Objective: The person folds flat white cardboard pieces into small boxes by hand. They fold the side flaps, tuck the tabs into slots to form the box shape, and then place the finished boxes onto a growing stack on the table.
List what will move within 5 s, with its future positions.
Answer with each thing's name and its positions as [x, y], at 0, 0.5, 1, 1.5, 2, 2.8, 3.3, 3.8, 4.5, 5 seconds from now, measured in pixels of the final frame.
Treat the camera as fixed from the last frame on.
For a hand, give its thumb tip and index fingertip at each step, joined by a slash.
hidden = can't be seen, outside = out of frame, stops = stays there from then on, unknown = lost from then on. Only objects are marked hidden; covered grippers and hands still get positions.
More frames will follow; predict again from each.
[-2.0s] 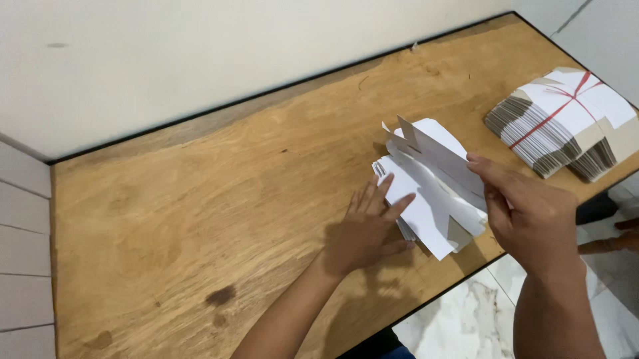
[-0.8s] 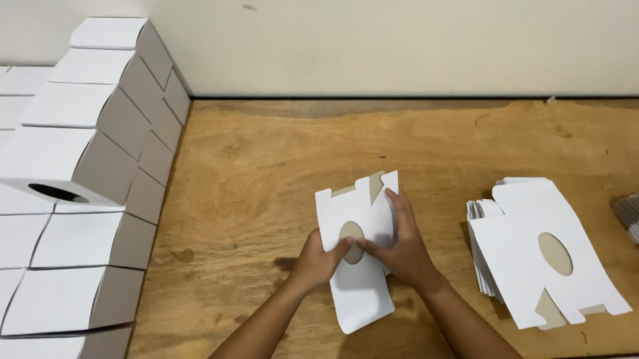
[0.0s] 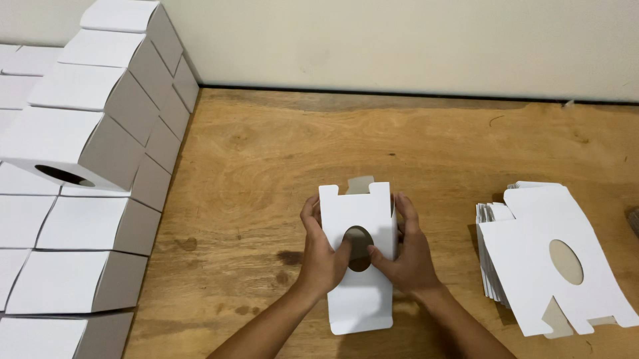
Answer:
left hand: [345, 237]/[320, 196] [361, 242]/[366, 205] [361, 243]/[360, 217] [359, 239]/[357, 208] [359, 236]/[353, 207] [317, 228]/[321, 206] [320, 261]/[321, 208] [319, 236]/[322, 213] [327, 265]/[320, 211] [359, 236]/[344, 198]
right hand: [369, 248]/[402, 195] [383, 229]/[385, 196] [388, 224]/[381, 214] [390, 239]/[383, 219] [400, 250]/[391, 234] [394, 244]/[389, 223] [380, 238]/[376, 215] [375, 233]/[367, 224] [387, 258]/[384, 212] [386, 248]/[395, 203]

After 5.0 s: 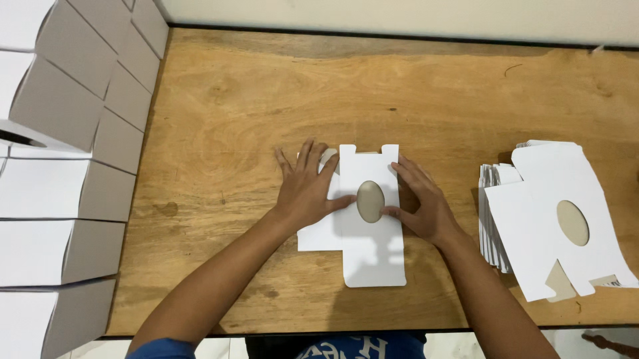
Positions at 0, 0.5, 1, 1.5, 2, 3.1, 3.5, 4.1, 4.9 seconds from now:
white cardboard box with oval window: [359, 207] [379, 194] [378, 173] [371, 139] [364, 144] [368, 191] [354, 177] [362, 147] [364, 95]
left hand: [354, 199]/[338, 157] [363, 164]/[345, 128] [352, 126]/[346, 133] [350, 153]/[334, 103] [345, 149]/[327, 102] [369, 144]/[354, 111] [369, 145]/[325, 127] [363, 160]/[351, 157] [347, 134]/[330, 135]
right hand: [383, 211]/[393, 163] [409, 165]/[414, 114] [430, 135]/[411, 93] [432, 151]/[449, 72] [380, 165]/[403, 90] [361, 139]/[356, 111] [380, 135]/[366, 122] [378, 141]/[370, 147] [388, 124]/[380, 137]

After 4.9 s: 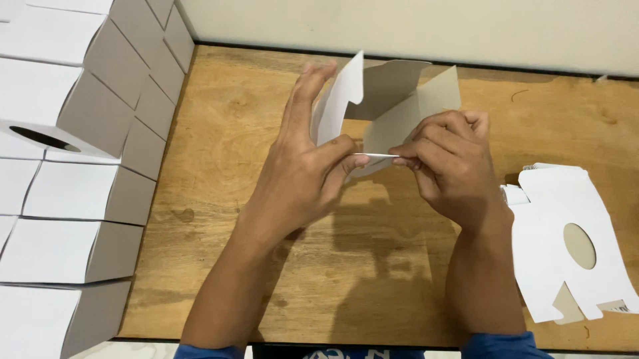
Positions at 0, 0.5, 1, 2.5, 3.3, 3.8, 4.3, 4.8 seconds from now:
white cardboard box with oval window: [384, 118] [395, 108] [399, 146] [419, 97] [426, 109] [408, 157] [394, 149] [390, 131]
left hand: [370, 152]/[352, 152] [361, 141]/[340, 152] [369, 179]/[368, 137] [410, 174]/[383, 154] [390, 154]/[356, 154] [386, 162]/[381, 122] [354, 155]/[372, 121] [338, 111]/[347, 107]
right hand: [405, 144]/[397, 156] [402, 148]/[404, 144] [478, 175]/[445, 155] [436, 157]/[433, 146] [488, 112]/[513, 151] [436, 132]/[424, 127] [410, 140]/[405, 136] [445, 132]/[475, 90]

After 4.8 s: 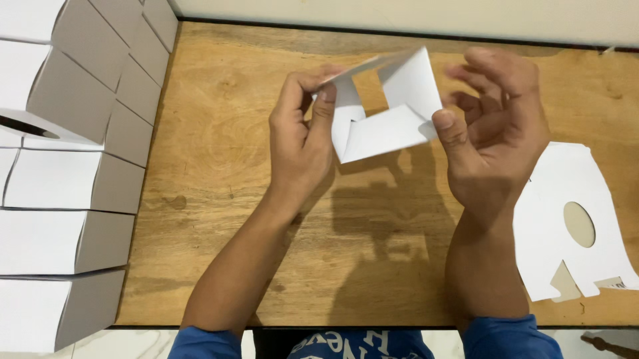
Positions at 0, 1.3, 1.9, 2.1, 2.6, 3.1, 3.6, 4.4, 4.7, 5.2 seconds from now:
white cardboard box with oval window: [384, 108] [396, 79] [388, 87] [384, 92] [375, 120] [367, 137] [359, 135] [356, 132] [355, 130] [359, 117]
left hand: [328, 86]/[338, 82] [371, 129]/[328, 52] [356, 115]/[345, 77] [348, 111]/[344, 71] [388, 188]/[357, 63] [367, 193]/[340, 65] [378, 174]/[370, 101] [389, 166]/[398, 127] [392, 162]/[403, 129] [379, 195]/[385, 113]
right hand: [444, 107]/[477, 59] [412, 137]/[473, 52] [432, 108]/[445, 111] [434, 110]/[443, 102] [435, 119]/[417, 99] [433, 119]/[417, 101] [406, 172]/[406, 118] [431, 158]/[406, 117] [408, 151]/[408, 119] [371, 142]/[375, 135]

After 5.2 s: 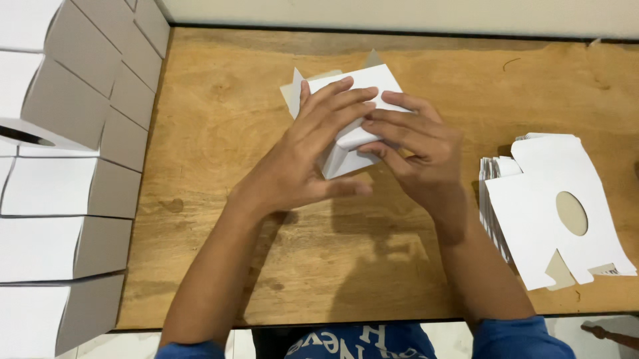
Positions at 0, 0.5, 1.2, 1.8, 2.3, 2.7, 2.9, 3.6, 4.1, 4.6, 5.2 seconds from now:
white cardboard box with oval window: [349, 115] [337, 162] [339, 166] [338, 164] [347, 173] [353, 213] [332, 256] [328, 217] [306, 190] [317, 188] [338, 172]
left hand: [372, 190]/[374, 110] [343, 207]/[338, 204] [327, 211]/[328, 203] [318, 219]/[273, 133] [318, 224]/[308, 156] [296, 188]/[302, 196] [313, 232]/[323, 207] [326, 214]/[316, 192] [215, 152]/[225, 153] [322, 237]/[293, 170] [306, 214]/[299, 189]
right hand: [362, 139]/[366, 131] [346, 205]/[347, 194] [378, 205]/[374, 186] [361, 228]/[399, 149] [355, 212]/[382, 160] [363, 240]/[360, 175] [360, 261]/[347, 204] [359, 210]/[346, 200] [347, 223]/[354, 175] [365, 223]/[352, 188] [362, 213]/[362, 197]

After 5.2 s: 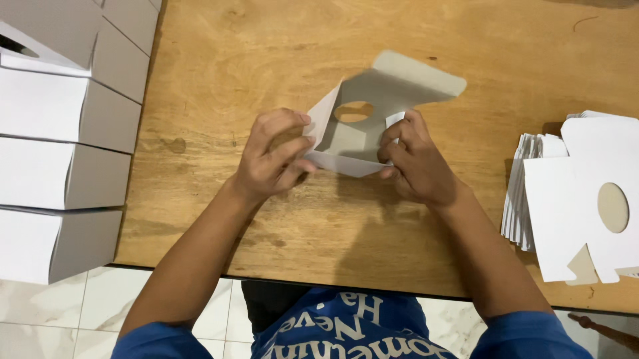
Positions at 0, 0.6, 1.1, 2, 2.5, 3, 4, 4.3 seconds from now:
white cardboard box with oval window: [361, 128] [367, 119] [360, 113] [378, 136] [386, 139] [377, 113] [370, 108] [377, 111]
left hand: [319, 172]/[315, 142] [374, 178]/[369, 163] [354, 162]/[353, 171] [326, 164]/[337, 135] [336, 163]/[364, 156] [372, 156]/[372, 156] [343, 139]/[357, 131] [357, 156]/[342, 123]
right hand: [383, 178]/[384, 161] [368, 161]/[367, 162] [381, 144]/[368, 153] [404, 157]/[396, 150] [423, 162]/[401, 144] [371, 157]/[375, 147] [359, 159]/[355, 123] [365, 152]/[358, 128]

